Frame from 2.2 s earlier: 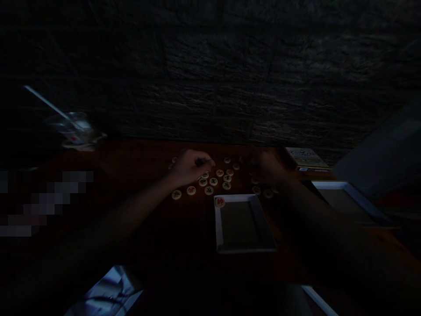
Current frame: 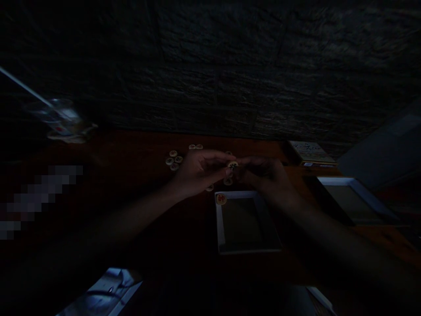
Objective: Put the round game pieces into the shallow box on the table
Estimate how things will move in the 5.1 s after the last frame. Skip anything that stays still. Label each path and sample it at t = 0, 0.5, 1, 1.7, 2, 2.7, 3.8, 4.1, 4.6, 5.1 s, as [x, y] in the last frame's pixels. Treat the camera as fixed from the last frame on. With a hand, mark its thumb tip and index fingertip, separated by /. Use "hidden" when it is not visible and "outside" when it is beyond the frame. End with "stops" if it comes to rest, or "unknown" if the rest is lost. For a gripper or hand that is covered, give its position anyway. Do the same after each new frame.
left hand: [235, 171]/[237, 160] [239, 177]/[244, 162] [237, 169]/[236, 160] [239, 177]/[242, 161] [239, 178]/[245, 163] [241, 179]/[243, 160] [239, 166]/[232, 163] [242, 172]/[237, 160] [238, 169]/[237, 158] [239, 167]/[237, 158]
right hand: [231, 171]/[229, 166] [232, 168]/[233, 171] [233, 167]/[233, 164] [232, 170]/[233, 168] [232, 171]/[235, 170] [231, 172]/[232, 167] [231, 174]/[233, 166] [234, 163]/[231, 166] [233, 171]/[233, 162] [235, 168]/[235, 162]

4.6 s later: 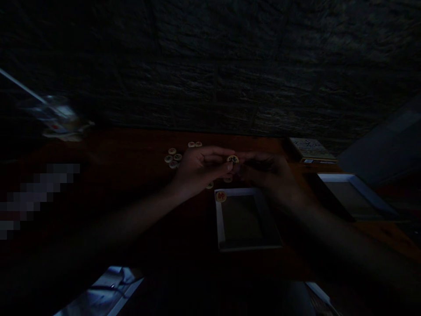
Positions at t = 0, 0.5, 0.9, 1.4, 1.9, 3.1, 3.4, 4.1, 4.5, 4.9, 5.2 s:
left hand: [238, 167]/[236, 156] [239, 165]/[237, 156] [237, 164]/[236, 159] [243, 176]/[240, 161] [234, 155]/[234, 154] [239, 163]/[241, 164] [240, 165]/[242, 168] stops

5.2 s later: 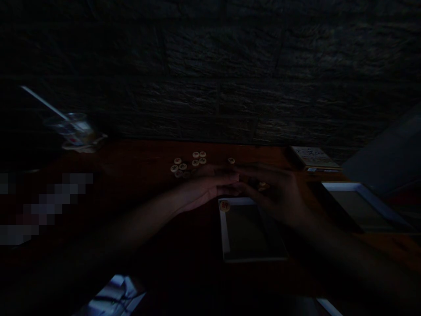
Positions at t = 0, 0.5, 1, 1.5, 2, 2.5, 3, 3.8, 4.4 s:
left hand: [241, 179]/[245, 177] [241, 178]/[243, 176] [241, 177]/[244, 176] [243, 183]/[243, 178] [242, 185]/[243, 177] [241, 185]/[243, 177] [241, 183]/[241, 176] [238, 179]/[235, 167] [237, 177]/[237, 168]
right hand: [238, 188]/[231, 173] [240, 186]/[234, 170] [240, 187]/[235, 170] [239, 189]/[232, 173] [238, 191]/[231, 175] [239, 190]/[231, 175] [240, 190]/[233, 177] [240, 179]/[240, 174] [239, 176]/[238, 176]

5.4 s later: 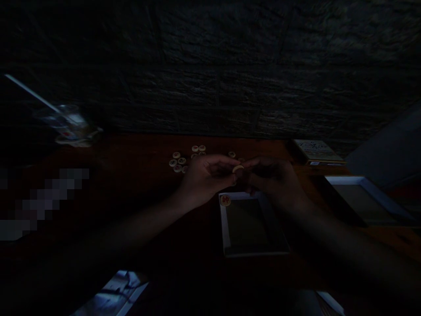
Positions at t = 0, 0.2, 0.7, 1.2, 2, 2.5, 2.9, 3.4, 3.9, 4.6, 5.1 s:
round wooden game piece with black character: [238, 169] [237, 172] [240, 169] [239, 167] [240, 169] [239, 167] [238, 168] [240, 170] [225, 200] stops
left hand: [242, 178]/[241, 166] [244, 174]/[242, 166] [241, 169]/[244, 164] [241, 168]/[242, 159] [240, 168]/[242, 161] [238, 166]/[239, 159] [238, 165]/[242, 163] [237, 163]/[241, 165] [230, 161]/[234, 167] [230, 163]/[234, 169] [218, 150]/[223, 156]
right hand: [236, 175]/[236, 171] [237, 173]/[237, 172] [237, 176]/[238, 172] [242, 164]/[237, 168] [240, 169]/[235, 168] [239, 172]/[236, 164] [241, 177]/[237, 164] [243, 180]/[237, 169] [230, 205]/[222, 202] [228, 206]/[219, 201] [240, 183]/[232, 179]

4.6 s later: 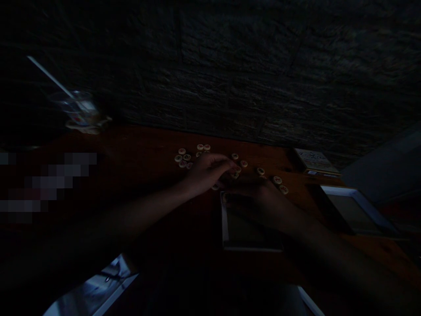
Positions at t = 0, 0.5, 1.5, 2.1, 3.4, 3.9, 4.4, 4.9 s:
round wooden game piece with red character: hidden hidden hidden [233, 160] [246, 167] [246, 169] [243, 165] [243, 169]
left hand: [235, 163]/[238, 169] [225, 150]/[228, 156] [228, 165]/[230, 162] [235, 161]/[240, 159] [246, 174]/[246, 168] [245, 177]/[247, 167] [246, 172]/[246, 163] [243, 168]/[244, 167]
right hand: [229, 203]/[221, 197] [242, 183]/[235, 178] [263, 162]/[255, 160] unknown

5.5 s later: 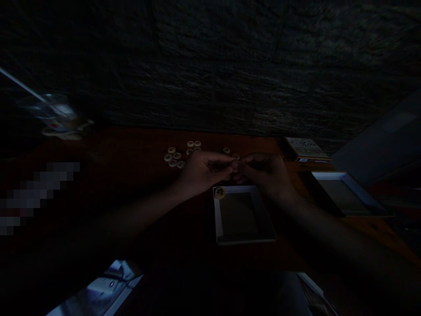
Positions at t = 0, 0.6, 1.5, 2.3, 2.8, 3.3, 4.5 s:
left hand: [234, 169]/[239, 163] [237, 172]/[239, 160] [238, 177]/[240, 165] [238, 173]/[239, 160] [238, 173]/[238, 157] [236, 165]/[237, 156] [235, 161]/[234, 152]
right hand: [233, 165]/[232, 168] [232, 167]/[233, 167] [229, 171]/[235, 170] [231, 169]/[233, 167] [233, 172]/[233, 164] [234, 166]/[231, 162] [232, 174]/[231, 159]

